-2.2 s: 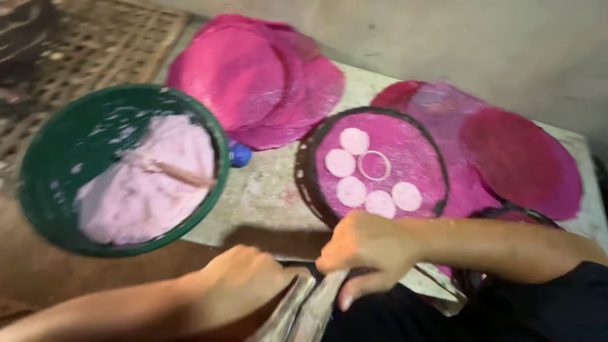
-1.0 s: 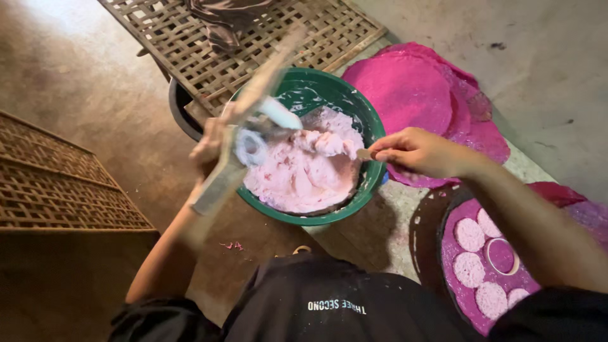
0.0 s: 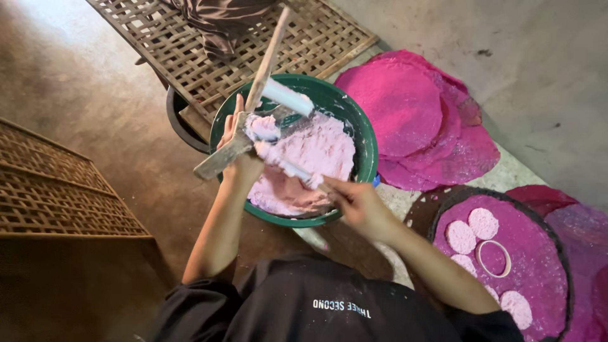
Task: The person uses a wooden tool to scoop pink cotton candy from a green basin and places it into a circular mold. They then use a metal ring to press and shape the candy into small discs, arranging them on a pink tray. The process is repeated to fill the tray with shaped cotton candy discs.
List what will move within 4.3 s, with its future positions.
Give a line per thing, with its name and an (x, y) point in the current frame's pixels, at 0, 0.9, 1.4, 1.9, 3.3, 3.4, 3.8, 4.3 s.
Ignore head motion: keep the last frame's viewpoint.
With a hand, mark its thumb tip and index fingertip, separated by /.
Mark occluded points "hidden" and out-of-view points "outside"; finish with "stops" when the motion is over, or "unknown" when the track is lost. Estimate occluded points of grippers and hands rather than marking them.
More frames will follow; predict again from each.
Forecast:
wooden dough press: (255, 123) (286, 165) (284, 150) (277, 135) (423, 265) (443, 301) (527, 333) (544, 312)
wooden-handled spatula: (304, 176) (330, 178) (329, 164) (301, 148) (302, 173) stops
left hand: (275, 131)/(240, 92) (299, 175)/(297, 149) (297, 158)/(299, 128) (278, 137)/(263, 109) (402, 280)/(415, 260) (409, 316)/(423, 298) outside/(522, 335) (515, 222)/(534, 238)
right hand: (332, 189)/(324, 171) (340, 192)/(336, 180) (330, 177)/(331, 170) (327, 173)/(318, 152) (478, 301)/(483, 280) outside outside outside

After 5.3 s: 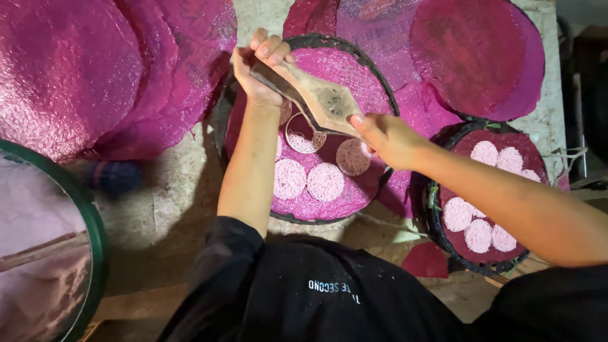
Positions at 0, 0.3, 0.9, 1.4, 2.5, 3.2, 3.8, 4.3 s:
wooden dough press: (321, 103) (310, 112) (321, 102) (397, 95) (381, 123) (365, 99) (379, 96) (306, 312)
ring mold: (306, 133) (306, 133) (306, 133) (312, 128) (344, 119) stops
left hand: (241, 46)/(254, 50) (227, 48)/(244, 54) (243, 44)/(255, 49) (312, 156)/(314, 93) (310, 42)/(356, 50) (297, 48)/(311, 64) (310, 40)/(328, 59) (369, 294)/(388, 254)
right hand: (357, 118)/(368, 146) (345, 124)/(351, 159) (349, 117)/(363, 146) (428, 156)/(384, 149) (416, 133)/(400, 165) (396, 110)/(400, 126) (413, 107)/(417, 123) (401, 333)/(418, 265)

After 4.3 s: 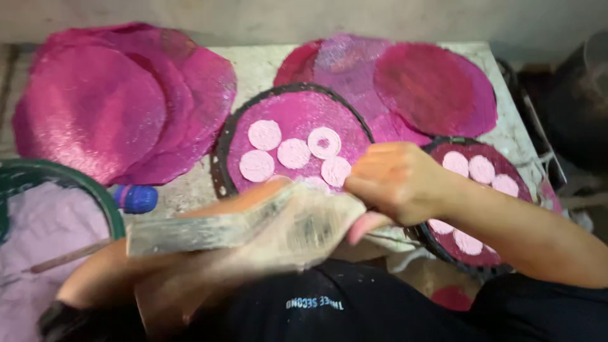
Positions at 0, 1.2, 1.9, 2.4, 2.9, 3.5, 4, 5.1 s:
wooden dough press: (280, 233) outside outside outside outside outside outside outside
wooden-handled spatula: (57, 261) (96, 202) (68, 198) (80, 234) (85, 182) (86, 216) (72, 207) outside
left hand: (330, 222)/(345, 194) outside outside outside outside (13, 282)/outside outside outside
right hand: (353, 246)/(363, 193) (57, 242)/(36, 228) (8, 257)/(10, 253) (3, 286)/outside outside (7, 282)/outside (4, 255)/outside outside

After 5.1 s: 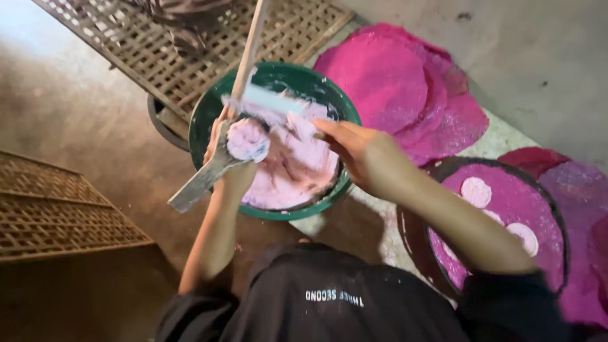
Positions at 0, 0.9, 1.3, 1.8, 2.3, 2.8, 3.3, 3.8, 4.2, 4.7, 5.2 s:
wooden dough press: (237, 123) (227, 94) (237, 142) (241, 120) (411, 240) (546, 327) (599, 333) (569, 283) (580, 282) (594, 308) outside
wooden-handled spatula: (299, 123) (302, 135) (315, 88) (310, 143) (298, 162) stops
ring mold: (521, 240) (521, 240) (521, 240) (521, 240) (521, 240) (521, 240) (521, 240) (521, 240) (521, 240) (521, 240) (523, 271)
left hand: (256, 138)/(242, 122) (251, 122)/(237, 95) (224, 183)/(238, 162) (243, 165)/(254, 137) (388, 248)/(396, 237) outside (590, 265)/outside (567, 207)/(580, 214) (581, 203)/(596, 208) (500, 263)/(527, 244) (498, 280)/(548, 256)
right hand: (334, 151)/(318, 127) (322, 156)/(309, 145) (351, 106)/(332, 82) (321, 144)/(321, 112) (522, 285)/(511, 212) outside/(584, 313) outside (590, 328)/(546, 337) (598, 327)/(552, 332) outside/(561, 326) outside

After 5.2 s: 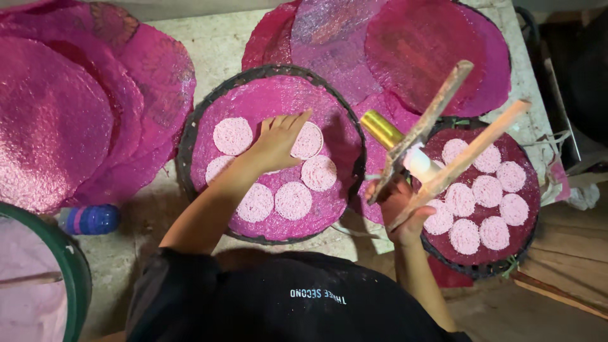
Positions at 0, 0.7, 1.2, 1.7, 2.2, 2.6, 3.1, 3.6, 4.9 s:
wooden dough press: (423, 160) (456, 178) (402, 184) (403, 206) (300, 209) (276, 193) (264, 189) (245, 184) (327, 180)
ring mold: (305, 140) (258, 103) (258, 103) (253, 198) (245, 209) (245, 209) (245, 209) (245, 209) (255, 203)
left hand: (299, 164)/(308, 109) (212, 108)/(219, 94) (257, 243)/(221, 221) (259, 225)/(220, 181) (202, 190)/(243, 148) (186, 157)/(195, 146) (179, 159)/(194, 151) (161, 142)/(176, 143) (265, 223)/(241, 172)
right hand: (438, 214)/(384, 169) (469, 239)/(408, 184) (420, 245)/(357, 199) (420, 270)/(364, 212) (351, 229)/(309, 235) (319, 190)/(321, 223) (296, 194)/(310, 220) (279, 196)/(293, 214) (360, 234)/(324, 216)

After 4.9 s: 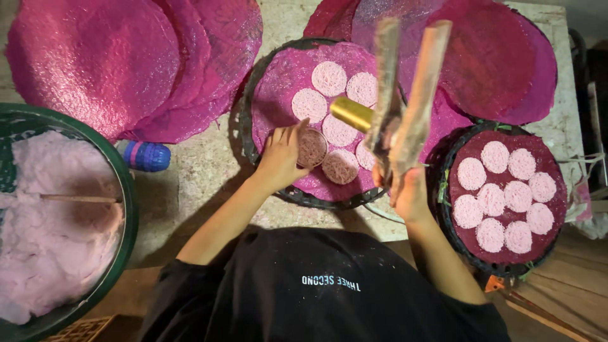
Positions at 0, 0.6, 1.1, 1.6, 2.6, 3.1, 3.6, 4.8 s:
wooden dough press: (394, 128) (403, 132) (292, 109) (279, 106) (268, 126) outside outside outside
wooden-handled spatula: (68, 198) (68, 198) (68, 198) (68, 198) (68, 198) (68, 198) (68, 198) (76, 276)
ring mold: (310, 148) (279, 122) (266, 125) stops
left hand: (313, 170)/(304, 116) (284, 145)/(262, 87) (191, 58)/(225, 69) (203, 74)/(218, 87) (294, 165)/(301, 133) outside outside outside
right hand: (423, 175)/(379, 166) (430, 182)/(386, 173) (324, 107)/(336, 142) (308, 110)/(326, 127) (331, 177)/(352, 138) outside (31, 297)/(22, 311) (70, 301)/(33, 313)

